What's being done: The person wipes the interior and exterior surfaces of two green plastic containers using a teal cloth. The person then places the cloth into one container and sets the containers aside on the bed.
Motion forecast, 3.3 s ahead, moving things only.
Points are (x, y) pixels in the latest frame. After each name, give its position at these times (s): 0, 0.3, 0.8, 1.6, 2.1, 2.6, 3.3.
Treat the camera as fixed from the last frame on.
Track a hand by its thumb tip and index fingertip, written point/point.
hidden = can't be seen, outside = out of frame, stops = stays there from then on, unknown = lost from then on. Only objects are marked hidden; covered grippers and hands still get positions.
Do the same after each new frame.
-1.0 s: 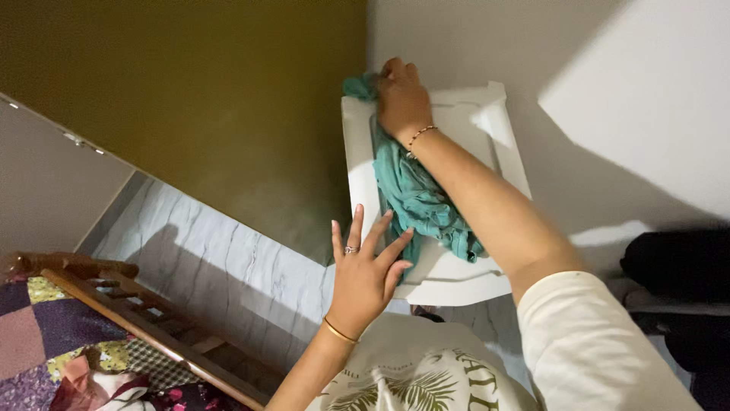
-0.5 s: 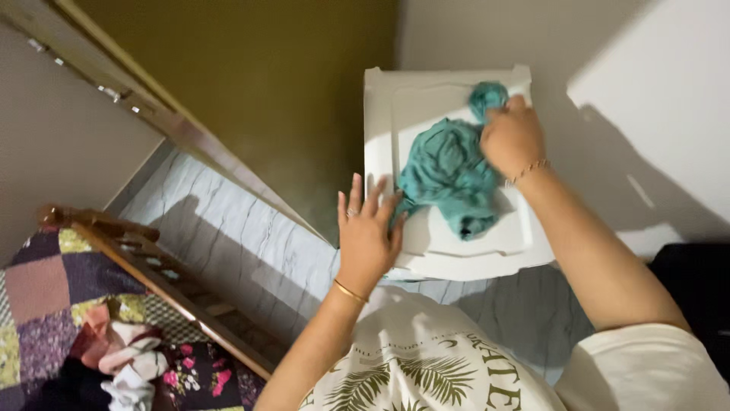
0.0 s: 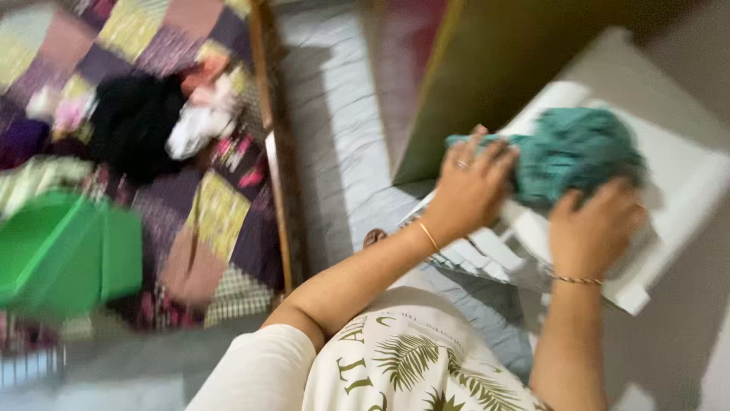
teal cloth: (567, 154) (514, 113) hidden hidden hidden hidden hidden
green plastic container: (48, 249) (48, 249) (48, 249) (74, 221) (145, 165) (255, 200) (281, 223)
left hand: (502, 188)/(512, 150) (425, 249)/(429, 214) (203, 226)/(186, 207) (117, 256)/(119, 249) (162, 244)/(169, 226) (200, 211)/(196, 200) (223, 164)/(188, 160)
right hand: (574, 194)/(624, 184) (495, 181)/(514, 163) (224, 235)/(223, 220) (158, 245)/(166, 238) (207, 221)/(207, 212) (302, 230)/(306, 208) (250, 170)/(286, 151)

